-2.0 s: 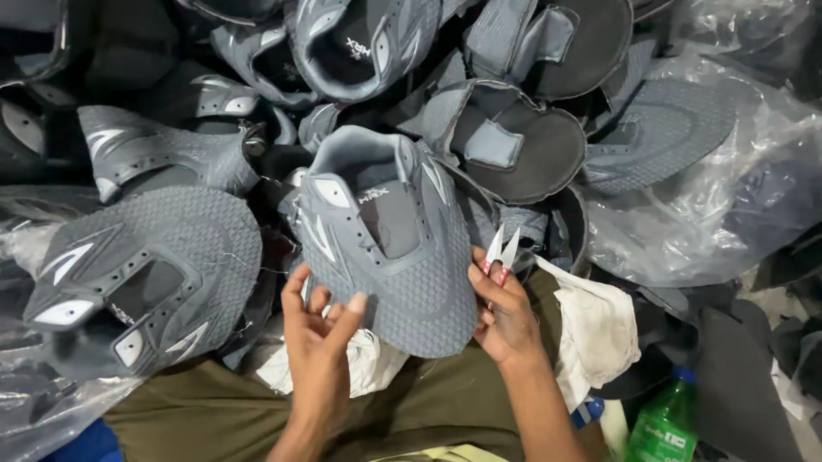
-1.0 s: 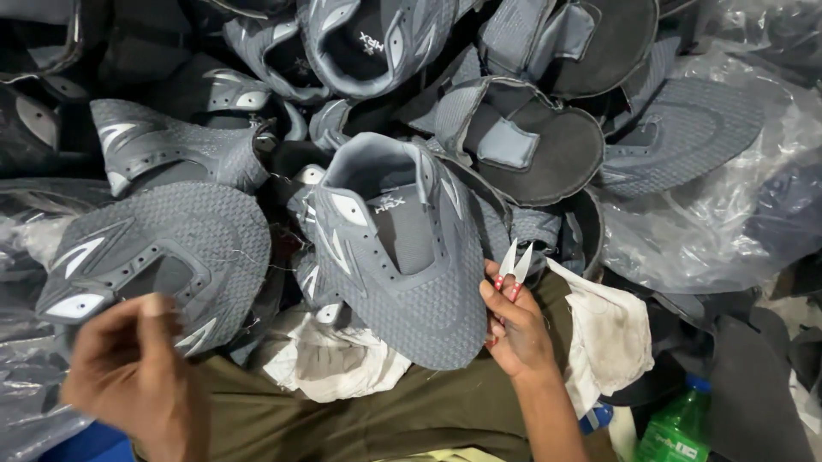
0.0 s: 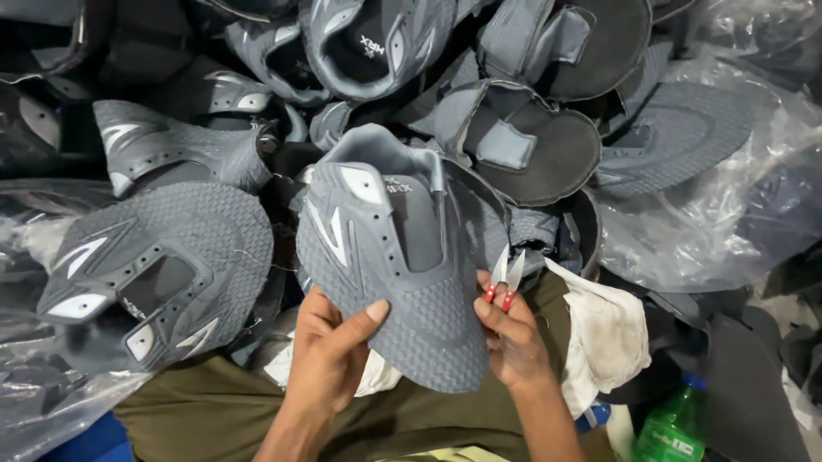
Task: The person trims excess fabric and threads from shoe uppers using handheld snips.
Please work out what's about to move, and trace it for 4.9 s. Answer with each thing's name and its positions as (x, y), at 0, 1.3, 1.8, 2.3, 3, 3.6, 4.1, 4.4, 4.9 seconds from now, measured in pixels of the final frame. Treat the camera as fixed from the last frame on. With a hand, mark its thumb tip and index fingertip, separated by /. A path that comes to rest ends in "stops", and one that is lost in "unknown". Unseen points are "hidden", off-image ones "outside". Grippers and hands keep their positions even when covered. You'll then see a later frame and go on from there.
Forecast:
red-handled thread snips: (503, 282) (509, 283) (495, 278) (492, 275) (554, 267) (587, 249) (580, 275) (543, 283) (489, 286)
grey knit shoe upper: (392, 257) (407, 286) (401, 281) (396, 277) (428, 250) (447, 303) (446, 252) (426, 239) (410, 216)
left hand: (377, 308)/(366, 253) (335, 272)/(357, 240) (344, 264)/(362, 236) (344, 264)/(358, 233) (349, 301)/(360, 240) (347, 304)/(363, 260) (343, 258)/(354, 216) (368, 266)/(341, 203) (379, 283)/(328, 205)
right hand: (481, 303)/(477, 279) (471, 308)/(471, 279) (467, 295)/(475, 298) (461, 292)/(465, 293) (504, 296)/(512, 253) (576, 258)/(551, 249) (534, 274)/(538, 268) (514, 279)/(508, 273) (449, 288)/(446, 279)

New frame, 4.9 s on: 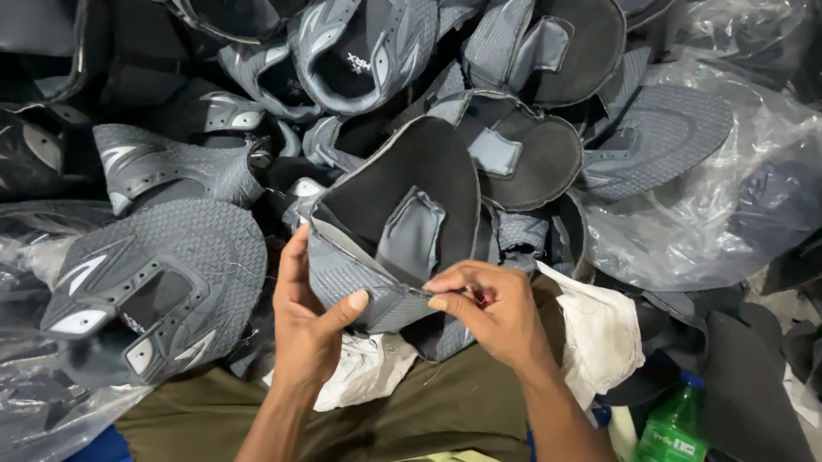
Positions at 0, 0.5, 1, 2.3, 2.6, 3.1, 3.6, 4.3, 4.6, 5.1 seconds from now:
red-handled thread snips: (478, 295) (474, 307) (510, 300) (488, 248) (497, 263) (461, 282) (431, 276) (444, 193) (442, 195) (431, 194)
grey knit shoe upper: (396, 231) (397, 238) (395, 241) (362, 233) (410, 275) (350, 333) (329, 347) (120, 244) hidden hidden
knotted clear plastic bag of shoe parts: (39, 346) (39, 346) (39, 346) (39, 346) (39, 346) (39, 346) (39, 346) (39, 346) (39, 346) outside
left hand: (367, 298)/(315, 225) (383, 303)/(331, 231) (386, 304)/(330, 236) (297, 277)/(299, 246) (350, 327)/(345, 278) (331, 286)/(306, 234) (309, 307)/(284, 296) outside/(18, 175) outside (130, 270)/(4, 262)
right hand: (438, 299)/(435, 291) (425, 306)/(427, 297) (454, 306)/(464, 300) (442, 257)/(462, 230) (450, 266)/(456, 237) (427, 290)/(427, 272) (400, 289)/(402, 280) (426, 189)/(416, 201) (422, 192)/(412, 203) (412, 192)/(404, 204)

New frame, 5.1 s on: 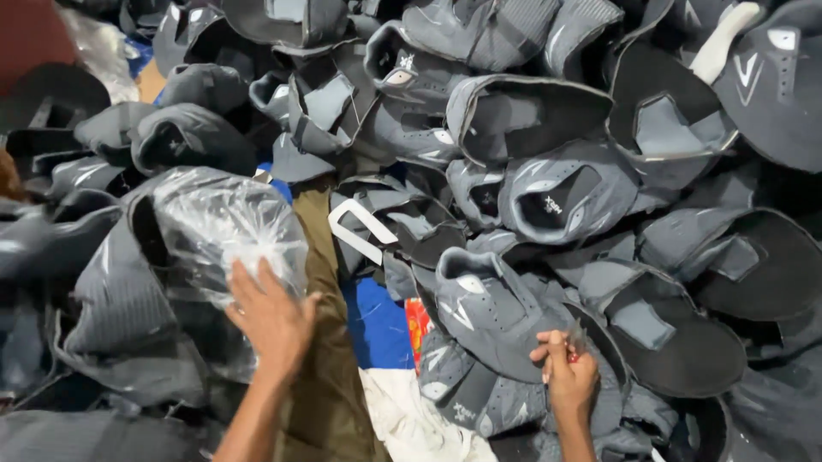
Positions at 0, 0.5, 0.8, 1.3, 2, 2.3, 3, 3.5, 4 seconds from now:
red-handled thread snips: (573, 344) (569, 349) (570, 361) (565, 363) (560, 372) (554, 364) hidden hidden hidden
knotted clear plastic bag of shoe parts: (218, 263) (245, 275) (278, 306) (287, 309) (272, 265) (280, 272) (298, 253) stops
left hand: (318, 294)/(263, 257) (327, 277)/(325, 236) (408, 393)/(433, 360) (362, 358)/(352, 292) (372, 268)/(373, 227) (366, 286)/(365, 238) (320, 376)/(341, 335) unknown
right hand: (556, 334)/(540, 339) (552, 336)/(539, 339) (553, 348)/(542, 350) (546, 347)/(540, 351) (536, 355)/(538, 359) (536, 349)/(533, 353) (521, 346)/(521, 354) (524, 347)/(528, 355) (535, 353)/(542, 363)

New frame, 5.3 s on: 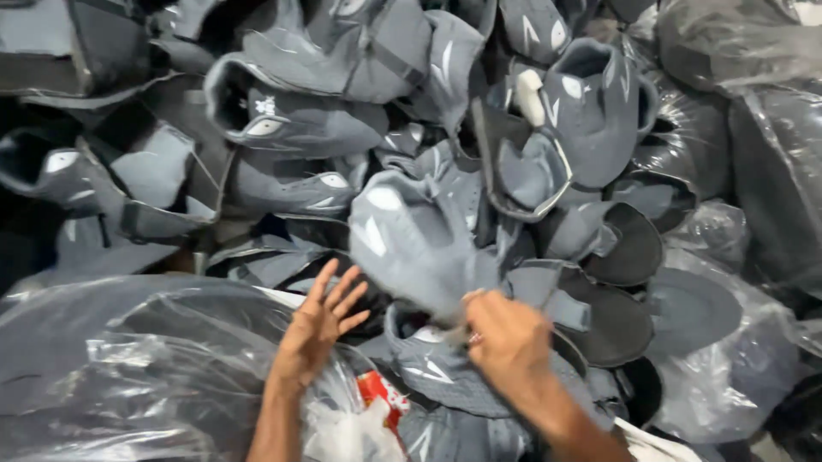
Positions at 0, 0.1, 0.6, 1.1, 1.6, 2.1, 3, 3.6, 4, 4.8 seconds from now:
red-handled thread snips: (460, 331) (443, 359) (402, 356) (470, 326) (444, 274) (431, 281) (437, 280) (426, 283) (426, 267) (421, 295)
grey knit shoe upper: (414, 246) (410, 257) (407, 252) (386, 248) (386, 247) (383, 248) (384, 250) (374, 254) (376, 249) (370, 255)
left hand: (300, 311)/(334, 262) (308, 308)/(340, 267) (357, 307)/(374, 289) (377, 301)/(363, 336) (383, 303)/(368, 328) (379, 304)/(372, 330) (381, 307)/(367, 342) (381, 312)/(398, 318) (394, 330)/(392, 352) (369, 301)/(361, 298)
right hand: (479, 327)/(471, 311) (454, 344)/(447, 324) (414, 348)/(409, 328) (437, 337)/(454, 316) (435, 278)/(442, 283) (417, 282)/(436, 289) (422, 281)/(440, 286) (418, 285)/(429, 291) (410, 271)/(420, 277) (420, 271)/(415, 280)

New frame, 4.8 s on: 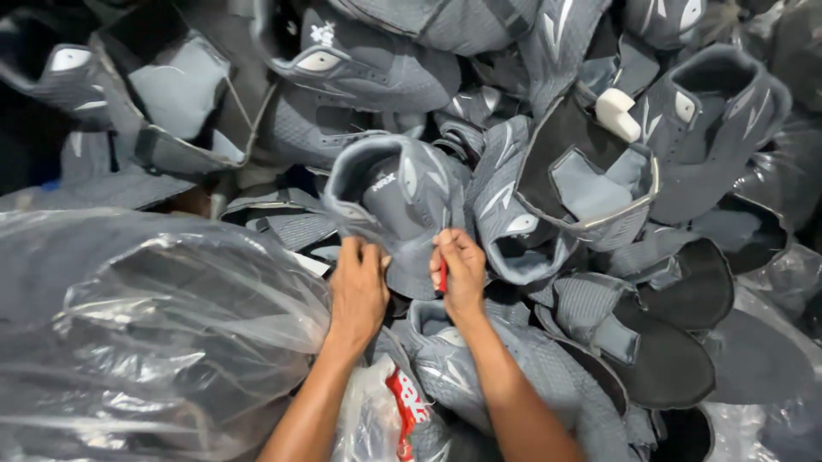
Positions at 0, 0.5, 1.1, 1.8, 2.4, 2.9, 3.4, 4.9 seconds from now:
red-handled thread snips: (442, 263) (446, 264) (456, 256) (503, 259) (500, 278) (471, 308) (466, 306) (452, 300)
grey knit shoe upper: (396, 208) (389, 217) (387, 223) (424, 280) (413, 283) (418, 280) (419, 275) (415, 270)
left hand: (387, 259)/(379, 254) (391, 259)/(375, 237) (389, 262)/(383, 252) (406, 303)/(405, 279) (417, 301)/(413, 295) (423, 308)/(413, 291) (410, 302)/(416, 290) (415, 290)/(408, 287)
right hand: (447, 237)/(438, 245) (425, 273)/(449, 268) (436, 266)/(460, 254) (477, 271)/(486, 249) (473, 286)/(499, 261) (458, 323)/(470, 291) (450, 318)/(467, 293) (444, 306)/(457, 292)

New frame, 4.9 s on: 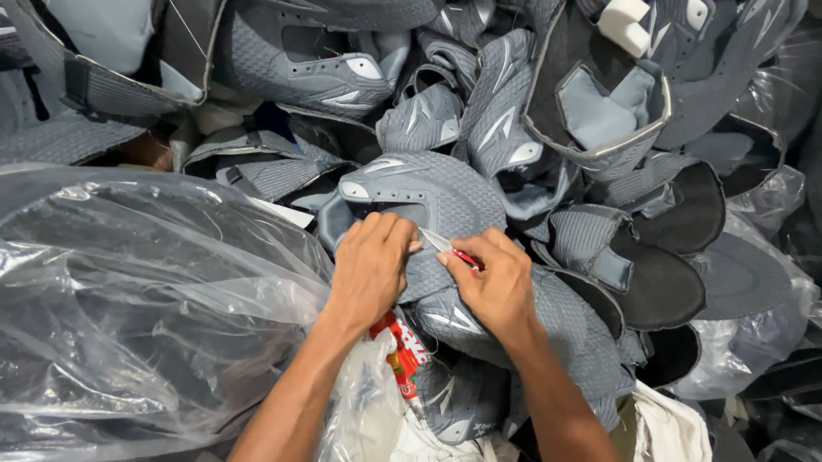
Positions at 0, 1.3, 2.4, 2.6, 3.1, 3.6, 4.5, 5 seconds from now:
red-handled thread snips: (452, 250) (450, 339) (460, 223) (462, 218) (473, 206) (459, 205) (456, 227) (450, 229)
grey knit shoe upper: (414, 221) (437, 212) (419, 202) (417, 202) (417, 198) (413, 197) (415, 195) (412, 190)
left hand: (414, 242)/(407, 239) (377, 238)/(369, 191) (395, 238)/(398, 204) (416, 239)/(418, 201) (419, 226)/(422, 202) (424, 213)/(416, 208) (419, 207)/(415, 203) (417, 206)/(413, 203)
right hand: (443, 257)/(457, 241) (459, 320)/(449, 306) (435, 228)/(444, 217) (438, 227)/(443, 224) (445, 209)/(444, 213) (429, 198)/(435, 198) (446, 236)/(462, 222) (439, 230)/(453, 221)

